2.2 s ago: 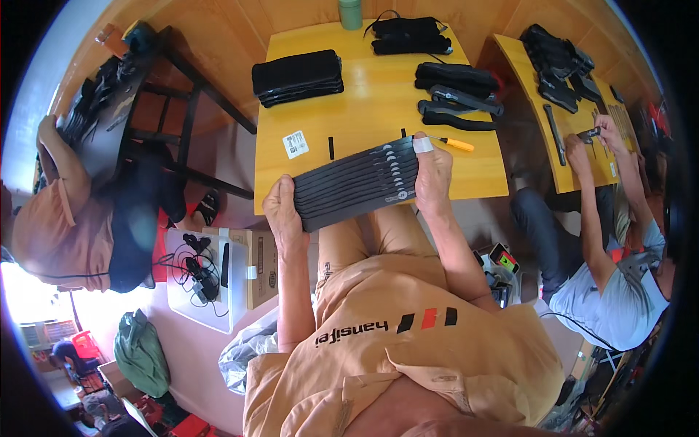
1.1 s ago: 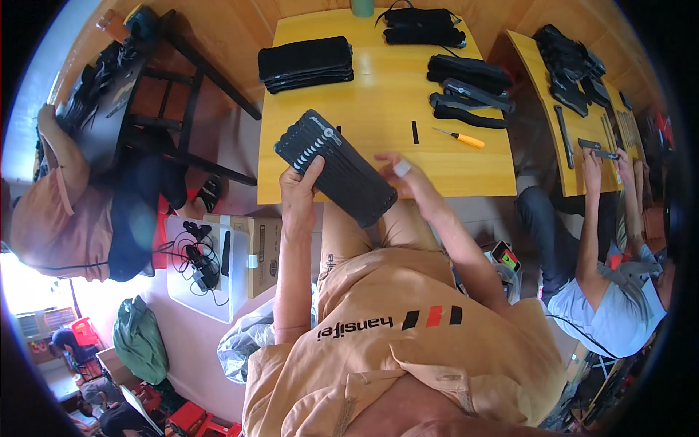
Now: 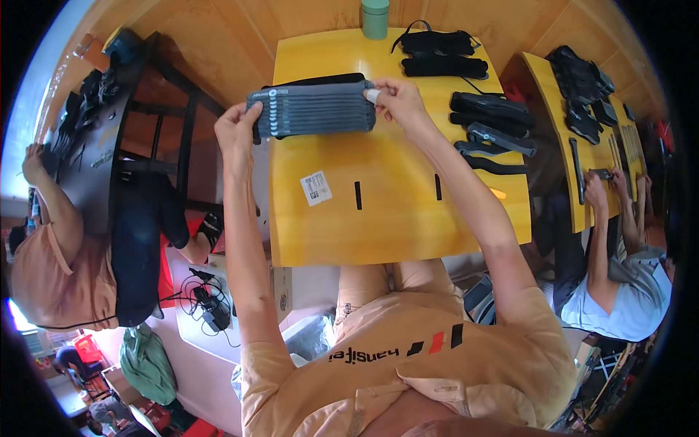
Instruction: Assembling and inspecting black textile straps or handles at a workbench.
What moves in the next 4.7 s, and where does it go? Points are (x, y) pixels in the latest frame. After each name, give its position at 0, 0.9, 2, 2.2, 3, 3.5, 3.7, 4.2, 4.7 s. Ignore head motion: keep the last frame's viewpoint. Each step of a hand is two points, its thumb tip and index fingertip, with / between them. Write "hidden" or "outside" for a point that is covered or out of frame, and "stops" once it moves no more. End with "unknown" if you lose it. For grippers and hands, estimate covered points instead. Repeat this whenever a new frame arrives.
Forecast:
flat panel of joined gray straps: (313, 109) (315, 96) (319, 96) (311, 92) stops
stacked bundle of dark gray straps: (494, 166) (494, 166) (494, 166) (494, 166) (480, 163) (347, 241) (358, 241) (366, 239) (368, 248)
awl with orange handle: (497, 193) (497, 193) (497, 193) (497, 193) (497, 193) (476, 187) (474, 180) (434, 289) (441, 277)
left hand: (259, 106)/(259, 106) (266, 96)/(251, 96) (306, 98)/(298, 74) (301, 90)/(289, 66) (422, 244)/(424, 234) (342, 240)/(367, 238) (340, 239)/(373, 243) (351, 236)/(378, 239) (390, 268)/(401, 255)
right hand: (367, 97)/(366, 91) (364, 77)/(361, 70) (355, 95)/(351, 74) (445, 133)/(442, 122) (495, 207)/(499, 188) (475, 202)/(479, 186) (478, 185)/(477, 172) (412, 297)/(409, 280) (443, 288)/(430, 268)

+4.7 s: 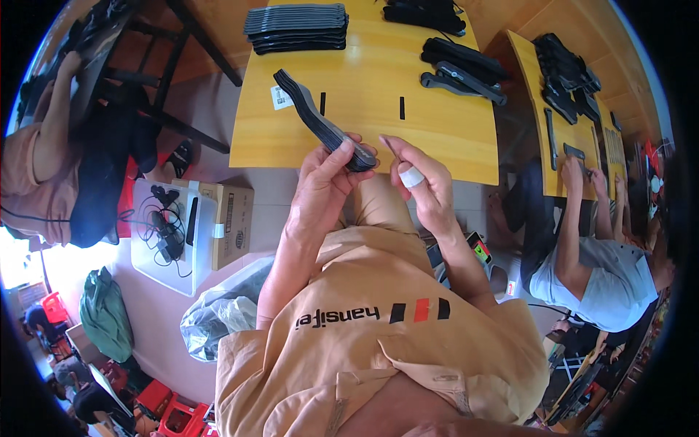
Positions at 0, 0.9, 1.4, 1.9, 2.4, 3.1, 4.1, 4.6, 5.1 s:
stacked bundle of dark gray straps: (323, 127) (326, 134) (328, 134) (306, 127) (294, 127) (294, 116) (305, 120) (330, 122) (332, 124)
awl with orange handle: (398, 162) (392, 183) (393, 183) hidden hidden hidden hidden (389, 171) (403, 165)
left hand: (343, 142)/(357, 138) (334, 141)/(354, 143) (333, 141)/(354, 143) (344, 147)/(346, 137) (344, 149)/(342, 136) (364, 148)/(353, 133) (357, 145)/(357, 143) (358, 163)/(363, 159) (353, 169)/(362, 162)
right hand: (399, 169)/(385, 147) (408, 188)/(379, 157) (408, 190)/(380, 160) (405, 190)/(377, 160) (402, 187)/(376, 155) (399, 182)/(379, 144) (392, 174)/(374, 143) (401, 185)/(377, 166) (404, 177)/(386, 164)

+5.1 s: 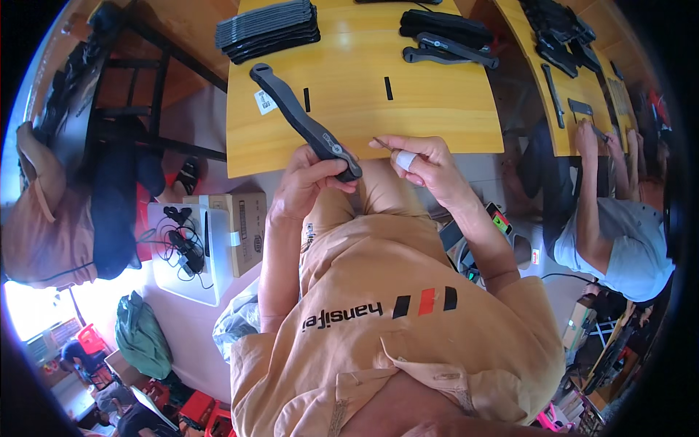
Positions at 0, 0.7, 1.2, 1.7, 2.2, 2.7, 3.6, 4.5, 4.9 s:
stacked bundle of dark gray straps: (305, 123) (336, 130) (368, 141) (357, 151) (376, 167) (276, 199) (255, 126) stops
awl with orange handle: (390, 150) hidden hidden hidden (447, 153) (551, 98) hidden (431, 134) (412, 78)
single gray strap with black backing: hidden hidden (382, 178) (394, 164) (406, 149) (541, 65) (354, 135) (352, 109) (346, 85)
left hand: (340, 162)/(349, 153) (357, 184)/(363, 181) (342, 198)/(355, 202) (357, 166)/(380, 172) (358, 194)/(369, 213) (268, 225)/(287, 234) (370, 151)/(382, 157) (295, 114)/(298, 117) (299, 89)/(299, 93)
right hand: (393, 162)/(373, 152) (375, 195)/(372, 192) (397, 179)/(403, 186) (385, 185)/(386, 183) (436, 118)/(434, 121) (552, 66)/(547, 60) (419, 141)/(407, 126) (410, 110)/(408, 109) (394, 82)/(392, 80)

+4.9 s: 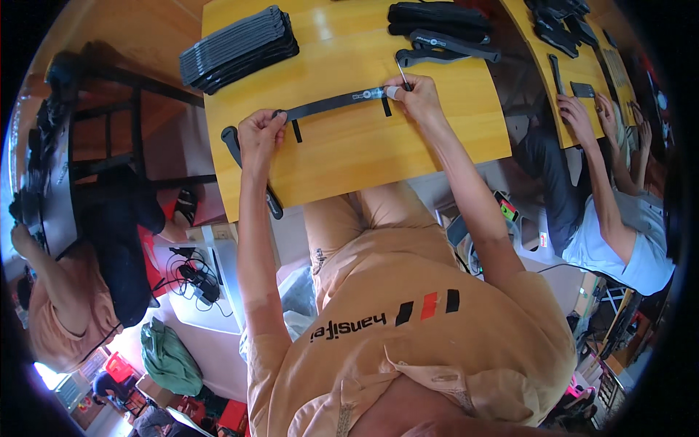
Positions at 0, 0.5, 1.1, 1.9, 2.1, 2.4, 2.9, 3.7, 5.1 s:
stacked bundle of dark gray straps: (239, 157) (239, 157) (239, 157) (239, 157) (239, 157) (239, 157) (239, 157) (246, 171) (292, 169)
awl with orange handle: (406, 84) (404, 82) (400, 82) (397, 83) (398, 81) (398, 80) hidden hidden (397, 207)
left hand: (283, 114)/(284, 119) (286, 113)/(286, 118) (285, 112)/(284, 119) (286, 112)/(279, 116) (284, 113)/(273, 112) (282, 113)/(272, 111) (317, 127)/(296, 100) (254, 175)/(241, 179) (306, 184)/(320, 176)
right hand: (387, 91)/(385, 89) (388, 87)/(386, 86) (386, 88)/(385, 87) (387, 87)/(386, 87) (388, 85)/(390, 84) (388, 87)/(388, 86) (384, 109)/(375, 93) (429, 137)/(422, 123) (365, 219)/(355, 199)

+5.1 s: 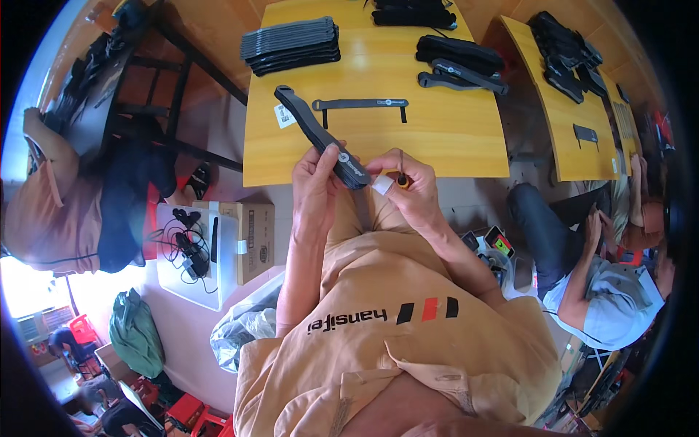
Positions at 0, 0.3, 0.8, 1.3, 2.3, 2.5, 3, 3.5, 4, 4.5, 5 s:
stacked bundle of dark gray straps: (319, 137) (306, 146) (303, 149) (295, 147) (279, 176) (279, 169) (271, 169) (271, 155) (275, 137) (289, 137) (290, 136)
awl with orange handle: (402, 178) (393, 187) (389, 202) (389, 197) hidden hidden hidden hidden hidden (368, 173) (368, 172)
left hand: (329, 146)/(341, 146) (320, 145)/(330, 148) (319, 148)/(326, 148) (327, 150)/(322, 144) (355, 164)/(338, 148) (351, 163)/(340, 151) (350, 161)/(339, 148) (353, 159)/(353, 150) (348, 154)/(353, 157) (348, 164)/(354, 169) (346, 163)/(353, 169)
right hand: (373, 184)/(367, 166) (387, 183)/(372, 158) (393, 193)/(370, 161) (398, 189)/(372, 164) (396, 181)/(373, 150) (396, 181)/(374, 151) (386, 180)/(363, 151) (383, 178)/(366, 147) (392, 175)/(365, 151) (386, 180)/(359, 160) (380, 180)/(357, 159)

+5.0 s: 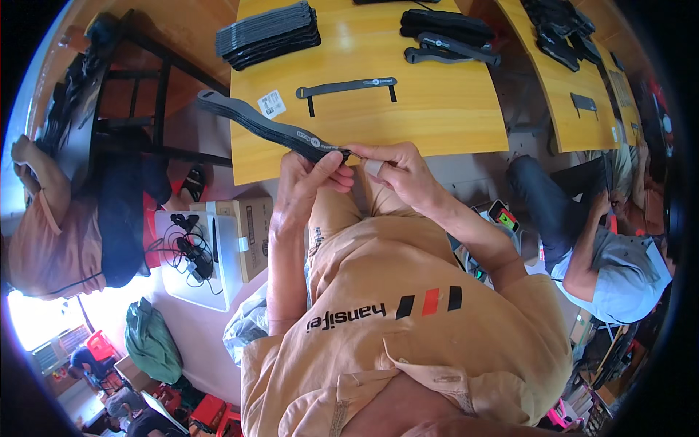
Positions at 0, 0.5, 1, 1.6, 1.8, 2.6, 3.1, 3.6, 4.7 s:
stacked bundle of dark gray straps: (273, 130) (273, 135) (253, 147) (266, 129) (279, 129) (322, 131) (322, 137) (343, 139) (368, 160)
awl with orange handle: (358, 160) hidden hidden hidden (353, 163) (373, 168) (386, 172) hidden (412, 210)
left hand: (334, 152)/(342, 157) (329, 150)/(339, 156) (332, 151)/(336, 152) (317, 151)/(327, 157) (322, 160)/(331, 164) (353, 187)/(359, 193) (355, 174)/(360, 187) (359, 186)/(364, 195) (357, 204)/(360, 223)
right hand: (371, 166)/(345, 147) (372, 162)/(344, 144) (365, 161)/(339, 138) (368, 162)/(338, 143) (382, 161)/(341, 150) (377, 156)/(357, 148) (370, 191)/(377, 181) (377, 195)/(383, 204) (397, 166)/(397, 174)

